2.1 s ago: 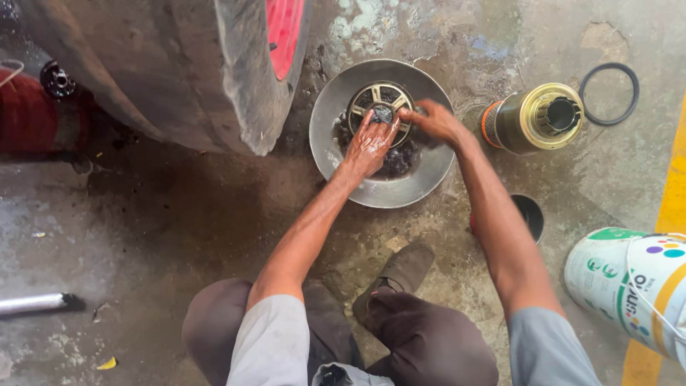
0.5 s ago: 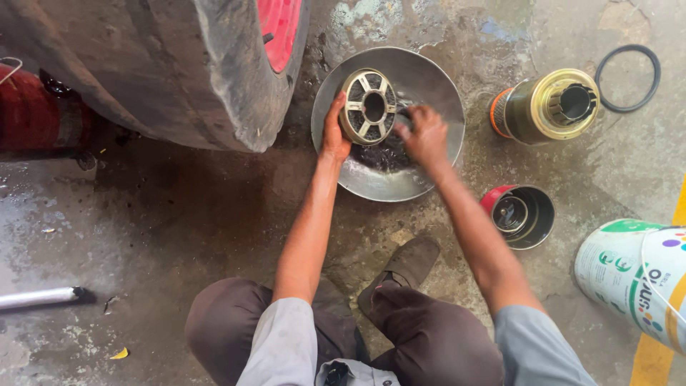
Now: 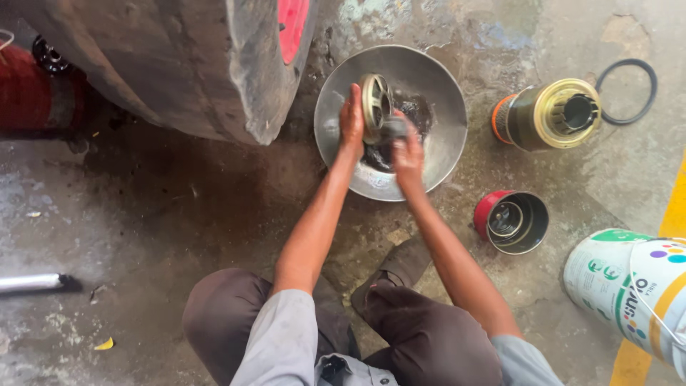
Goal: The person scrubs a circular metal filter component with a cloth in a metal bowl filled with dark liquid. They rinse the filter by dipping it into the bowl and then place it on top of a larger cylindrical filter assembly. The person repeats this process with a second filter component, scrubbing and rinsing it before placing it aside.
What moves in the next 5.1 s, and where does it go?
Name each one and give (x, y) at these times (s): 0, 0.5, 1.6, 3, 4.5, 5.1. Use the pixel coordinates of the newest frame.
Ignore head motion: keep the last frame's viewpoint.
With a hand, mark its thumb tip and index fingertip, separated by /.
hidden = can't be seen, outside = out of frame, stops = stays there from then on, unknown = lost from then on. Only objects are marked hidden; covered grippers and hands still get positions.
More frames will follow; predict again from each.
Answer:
round spoked metal filter: (375, 107) (374, 116) (374, 107) (383, 114) (395, 135) (398, 136)
dark wet cloth: (394, 128) (423, 105) (415, 154) (421, 125) (387, 104) (395, 87)
left hand: (353, 90)/(368, 95) (353, 95)/(366, 96) (338, 98)/(358, 91) (354, 95)/(364, 87) (373, 109)/(384, 105) (372, 110)/(382, 104)
right hand: (398, 144)/(402, 118) (422, 104)/(427, 94) (417, 142)/(408, 137) (414, 136)/(432, 109) (389, 96)/(389, 96) (398, 82)/(400, 81)

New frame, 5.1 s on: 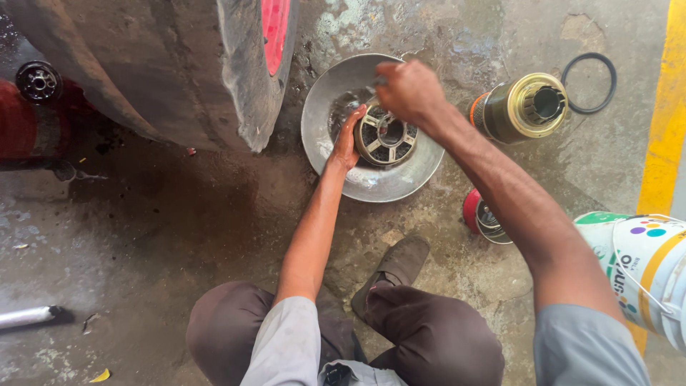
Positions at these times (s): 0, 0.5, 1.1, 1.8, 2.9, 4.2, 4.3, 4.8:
round spoked metal filter: (386, 134) (362, 111) (359, 107) (365, 105) (355, 102) (360, 104) (360, 104) (364, 109)
dark wet cloth: (381, 86) (404, 132) (393, 142) (372, 115) (395, 127) (384, 107) (382, 106) (391, 73)
left hand: (358, 111)/(368, 104) (329, 95)/(342, 91) (325, 96)/(338, 90) (327, 96)/(347, 89) (320, 91)/(329, 84) (322, 96)/(339, 89) (322, 95)/(339, 89) (325, 96)/(346, 89)
right hand: (383, 81)/(385, 79) (389, 156)/(398, 125) (375, 162)/(381, 141) (382, 119)/(362, 109) (386, 153)/(397, 124) (392, 112)/(384, 106) (388, 107)/(383, 105) (391, 73)/(393, 73)

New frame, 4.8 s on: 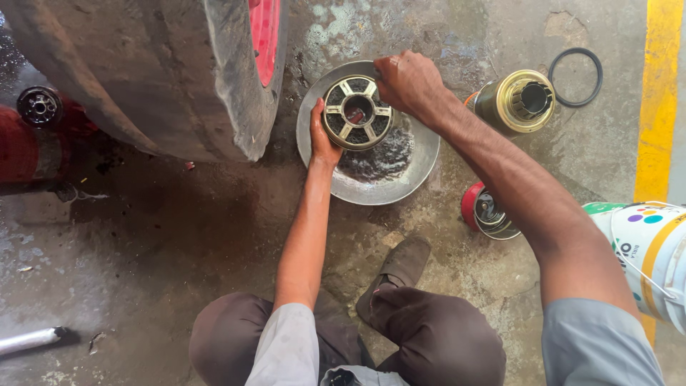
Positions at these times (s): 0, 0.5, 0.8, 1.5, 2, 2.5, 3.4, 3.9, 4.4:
round spoked metal filter: (357, 112) (355, 115) (372, 121) (405, 121) (461, 118) (429, 105) (508, 116) (477, 68) (468, 87)
dark wet cloth: (382, 75) (400, 107) (394, 115) (379, 134) (368, 148) stops
left hand: (318, 102)/(338, 94) (320, 106)/(336, 99) (384, 151)/(366, 120) (305, 163)/(302, 165) (276, 160)/(279, 152) (276, 151)/(272, 142) (277, 145)/(280, 138) (275, 134)/(277, 132) (282, 143)/(274, 136)
right hand: (381, 75)/(383, 75) (396, 105)/(410, 94) (382, 119)/(374, 127) (428, 113)/(411, 104) (441, 116)/(453, 116) (396, 97)/(445, 100) (509, 96)/(504, 94) (467, 68)/(462, 66) (461, 93)/(476, 102)

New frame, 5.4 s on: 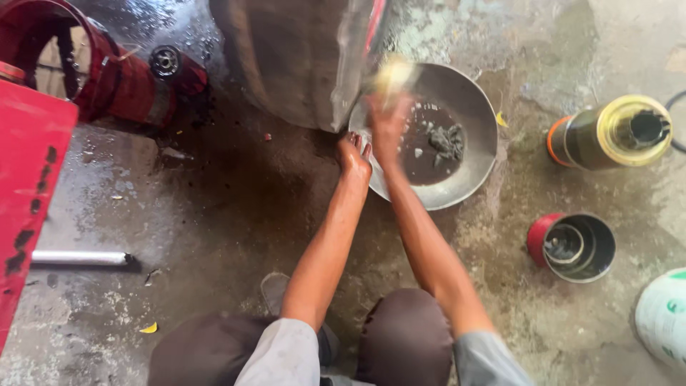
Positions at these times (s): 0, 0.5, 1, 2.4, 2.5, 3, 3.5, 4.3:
round spoked metal filter: (392, 81) (416, 74) (607, 109) (499, 121) (577, 109) (425, 136) (409, 130) (394, 129)
dark wet cloth: (446, 143) (446, 143) (446, 143) (446, 143) (446, 143) hidden hidden (440, 162)
left hand: (346, 133)/(351, 128) (341, 130)/(346, 126) (346, 129)/(348, 125) (344, 128)/(348, 121) (340, 128)/(344, 122) (370, 124)/(402, 127) (372, 121)/(381, 122) (369, 124)/(375, 125)
right hand: (480, 95)/(502, 91) (418, 99)/(437, 89) (571, 102)/(582, 96) (556, 116)/(530, 96) (607, 109)/(595, 90) (480, 130)/(440, 115) (432, 144)/(448, 121) (450, 150)/(442, 144)

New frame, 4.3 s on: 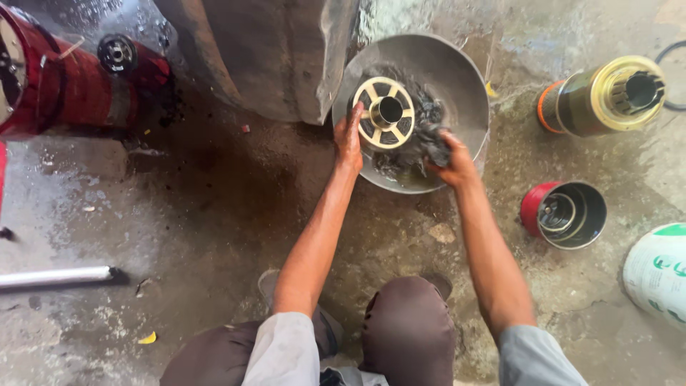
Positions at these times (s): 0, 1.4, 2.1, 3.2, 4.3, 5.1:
round spoked metal filter: (384, 113) (394, 92) (376, 112) (393, 122) (402, 94) (567, 65)
dark wet cloth: (433, 145) (427, 116) (414, 135) (417, 96) (434, 128) (427, 143)
left hand: (357, 109)/(363, 109) (387, 93)/(378, 79) (371, 90)/(365, 90) (383, 99)/(386, 101) (369, 97)/(375, 73) (342, 132)/(347, 129)
right hand: (442, 132)/(434, 125) (422, 128)/(447, 99) (411, 138)/(414, 125) (426, 97)/(425, 99) (440, 113)/(433, 109) (533, 69)/(554, 79)

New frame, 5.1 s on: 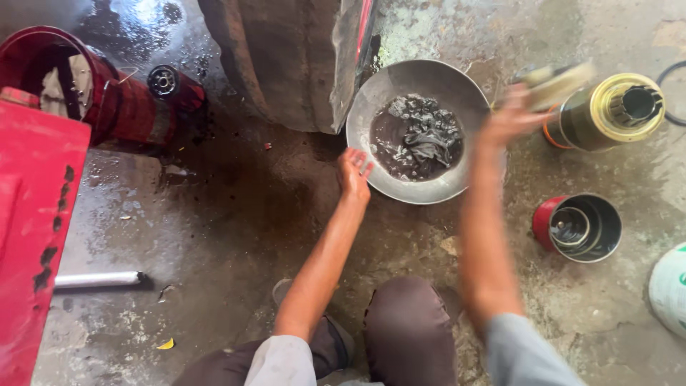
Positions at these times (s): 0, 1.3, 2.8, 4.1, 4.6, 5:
round spoked metal filter: (555, 86) (524, 70) (564, 103) (512, 72) (538, 94) (434, 89)
left hand: (350, 151)/(355, 149) (340, 141)/(346, 139) (306, 137)/(313, 129) (324, 134)/(334, 129) (327, 136)/(338, 132) (355, 137)/(374, 142)
right hand: (524, 90)/(545, 99) (500, 85)/(514, 70) (537, 94)/(559, 100) (483, 88)/(530, 95) (506, 100)/(537, 98) (407, 115)/(432, 106)

